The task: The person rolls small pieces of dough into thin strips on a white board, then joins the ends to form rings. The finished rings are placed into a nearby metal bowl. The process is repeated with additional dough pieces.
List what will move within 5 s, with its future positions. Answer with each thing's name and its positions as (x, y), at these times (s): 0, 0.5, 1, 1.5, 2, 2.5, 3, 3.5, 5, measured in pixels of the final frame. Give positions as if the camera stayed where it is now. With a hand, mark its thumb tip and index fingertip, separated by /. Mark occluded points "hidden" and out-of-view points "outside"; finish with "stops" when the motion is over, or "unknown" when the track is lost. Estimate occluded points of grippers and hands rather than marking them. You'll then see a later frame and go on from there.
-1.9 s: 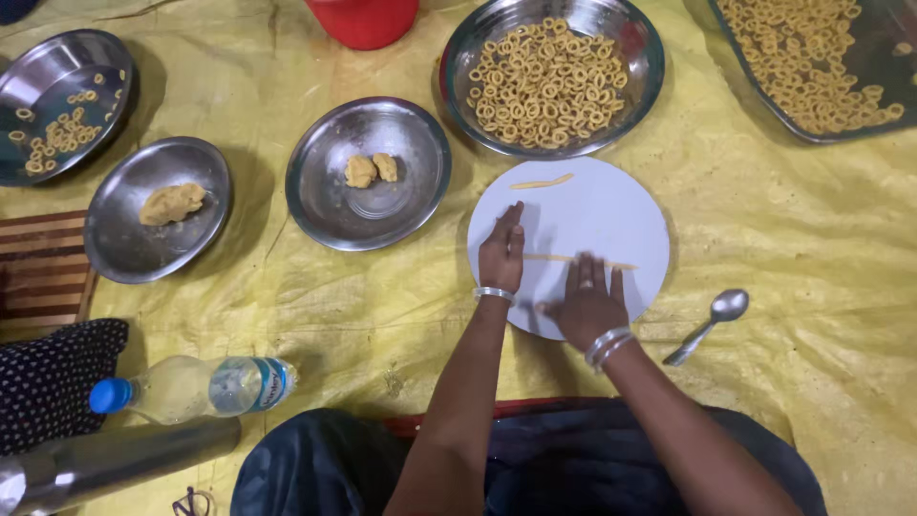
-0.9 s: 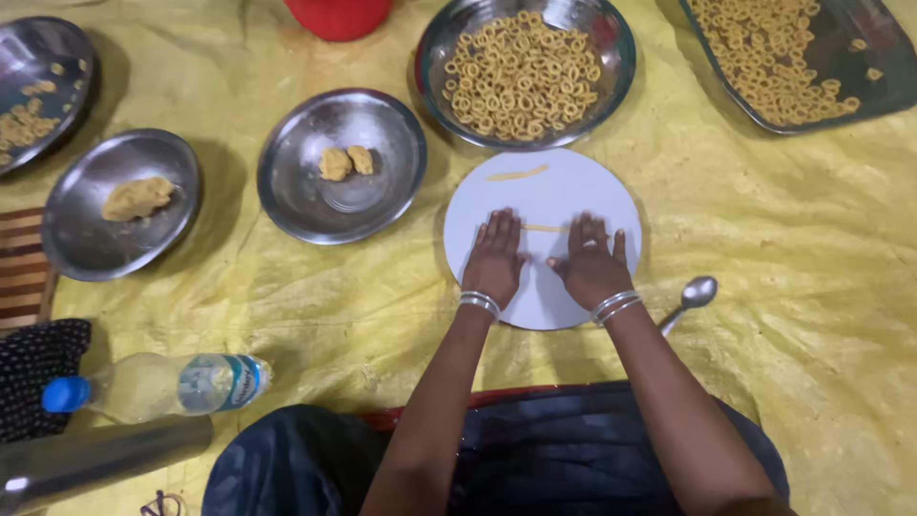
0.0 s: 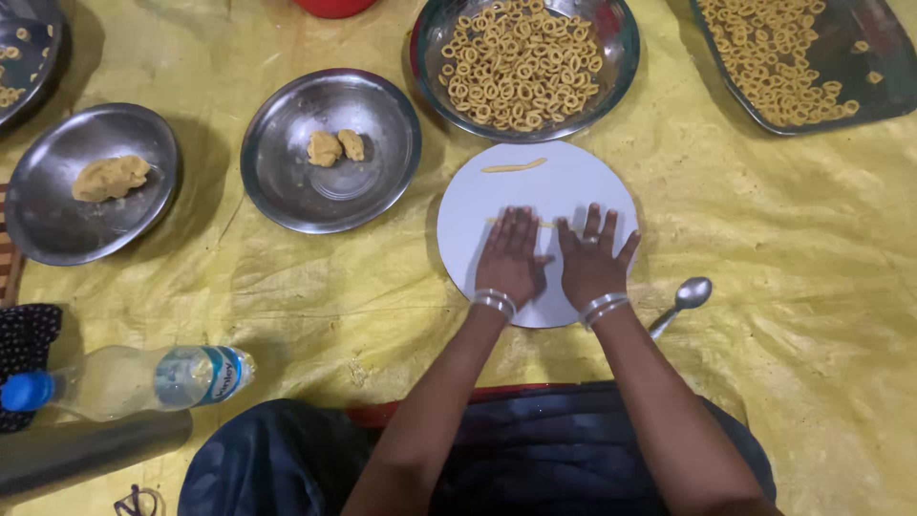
left hand: (550, 256)/(532, 213) (551, 250)/(528, 203) (544, 253)/(521, 201) (528, 262)/(499, 217) (517, 255)/(496, 210) (514, 284)/(487, 237) (518, 258)/(492, 216) (505, 238)/(483, 195) (512, 244)/(493, 202)
right hand: (573, 255)/(564, 218) (563, 240)/(566, 202) (577, 241)/(573, 200) (527, 260)/(546, 211) (521, 261)/(544, 208) (540, 285)/(582, 231) (539, 279)/(578, 229) (545, 257)/(583, 208) (558, 246)/(602, 209)

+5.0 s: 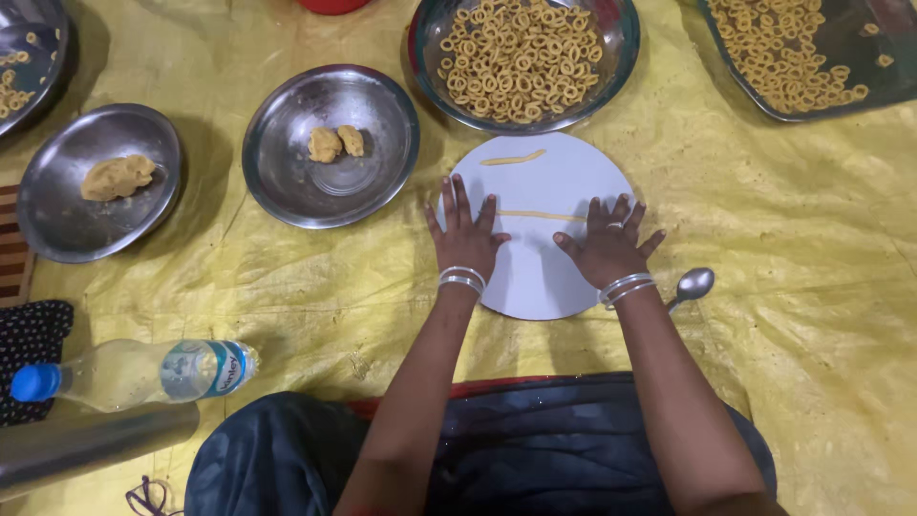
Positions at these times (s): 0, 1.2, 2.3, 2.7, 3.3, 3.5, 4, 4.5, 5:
thin dough strip: (539, 215) (534, 215) (534, 222) (541, 236) (535, 229) (534, 234) (524, 225) (524, 214) (554, 226)
left hand: (509, 237)/(490, 195) (512, 246)/(504, 213) (514, 246)/(505, 209) (507, 269)/(491, 229) (489, 258)/(475, 226) (485, 237)/(479, 232) (510, 244)/(515, 237) (539, 220)/(535, 214) (548, 209)/(547, 205)
right hand: (555, 239)/(599, 201) (523, 269)/(551, 213) (532, 270)/(569, 212) (553, 280)/(597, 231) (579, 261)/(596, 223) (591, 243)/(593, 234) (578, 232)/(576, 231) (577, 235)/(568, 226) (575, 220)/(573, 201)

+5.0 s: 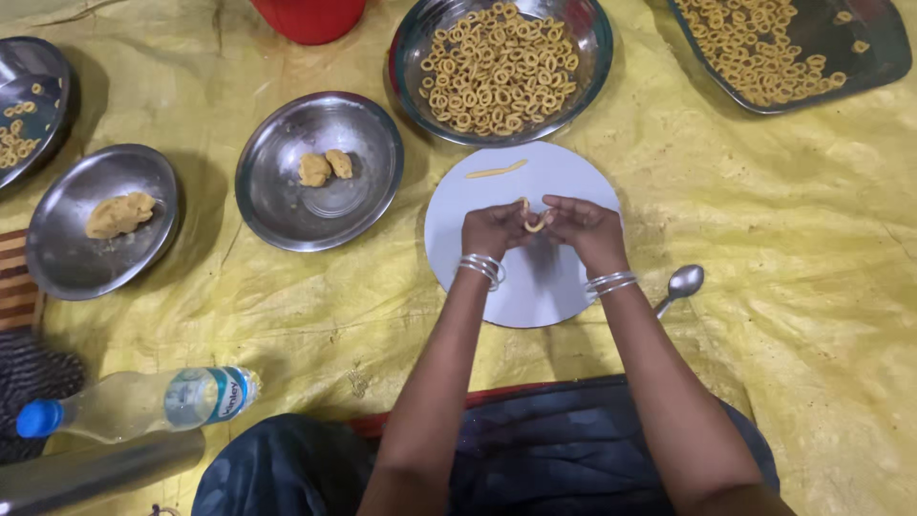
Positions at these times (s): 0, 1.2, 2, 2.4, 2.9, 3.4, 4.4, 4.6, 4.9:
thin dough strip: (532, 226) (505, 217) (505, 215) (506, 216) (507, 215) (514, 220) (534, 232) (532, 234) (542, 222)
left hand: (525, 211)/(525, 207) (523, 239)/(494, 198) (509, 234)/(508, 226) (487, 183)/(479, 170) (506, 258)/(509, 247) (513, 225)/(521, 222) (524, 239)/(504, 209) (523, 240)/(503, 200) (514, 235)/(509, 214)
right hand: (550, 220)/(547, 201) (529, 232)/(521, 222) (535, 244)/(534, 239) (526, 246)/(532, 237) (529, 244)/(531, 232) (539, 227)/(539, 215) (541, 233)/(531, 220) (530, 235)/(526, 231) (541, 217)/(539, 217)

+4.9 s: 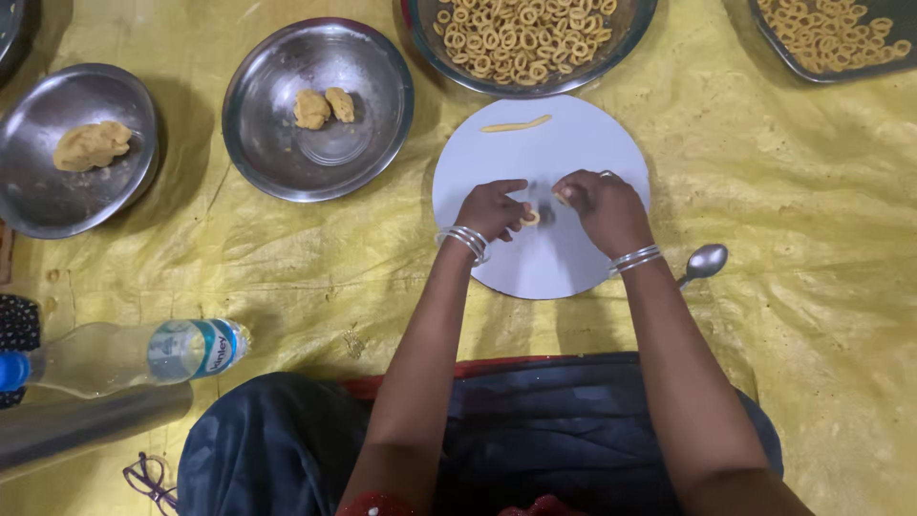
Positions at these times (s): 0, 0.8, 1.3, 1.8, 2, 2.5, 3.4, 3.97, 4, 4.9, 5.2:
thin dough strip: (560, 198) (547, 212) (538, 196) (545, 197) (544, 202) (537, 210) (529, 194) (519, 195) (519, 195) hidden hidden
left hand: (528, 209)/(524, 185) (530, 83)/(528, 63) (509, 167)/(519, 162) (530, 210)/(520, 188) (522, 200)/(521, 197) (494, 205)/(506, 175) (486, 207)/(501, 174) (487, 198)/(501, 175) (487, 197)/(501, 174) (485, 196)/(493, 165) (493, 186)/(491, 167)
right hand: (560, 192)/(557, 192) (547, 211)/(555, 205) (548, 215)/(557, 199) (563, 206)/(573, 188) (558, 208)/(563, 202) (522, 252)/(554, 191) (508, 240)/(550, 181) (497, 253)/(531, 193) (496, 259)/(530, 199) (499, 248)/(519, 191) (494, 242)/(514, 186)

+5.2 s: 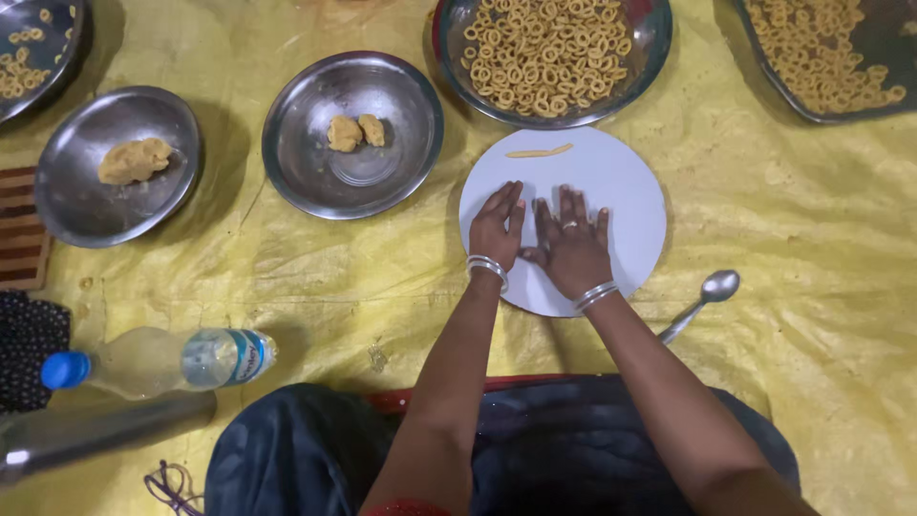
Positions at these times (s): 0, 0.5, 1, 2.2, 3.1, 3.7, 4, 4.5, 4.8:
thin dough strip: hidden (547, 223) (564, 215) (559, 214) (565, 211) (577, 214) stops
left hand: (521, 201)/(519, 183) (521, 201)/(519, 184) (533, 213)/(525, 184) (538, 205)/(534, 207) (551, 203)/(546, 198) (552, 214)/(554, 206) (554, 211)/(554, 206) (573, 241)/(552, 201) (574, 245)/(554, 203)
right hand: (522, 256)/(542, 202) (521, 275)/(566, 217) (543, 267)/(588, 220) (587, 234)/(594, 203) (589, 227)/(593, 206) (590, 225)/(589, 206) (591, 219)/(590, 203) stops

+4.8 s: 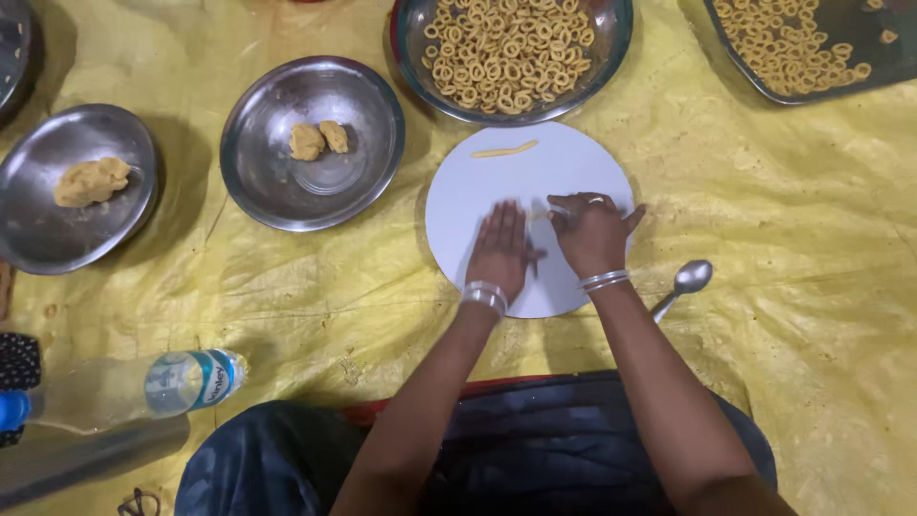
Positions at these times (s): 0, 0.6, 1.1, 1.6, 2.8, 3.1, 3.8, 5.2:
thin dough strip: (536, 215) (533, 219) (505, 215) (509, 229) (514, 232) (520, 234) (534, 239) hidden
left hand: (539, 249)/(517, 208) (525, 258)/(514, 216) (488, 206)/(481, 178) (487, 203)/(482, 177) (471, 195)/(470, 172) (466, 195)/(466, 173) (457, 195)/(463, 176) (511, 254)/(516, 216)
right hand: (551, 219)/(550, 204) (561, 227)/(547, 198) (529, 249)/(518, 215) (528, 257)/(523, 220) (558, 248)/(545, 207) (486, 264)/(491, 218) (477, 295)/(509, 235) (545, 250)/(529, 215)

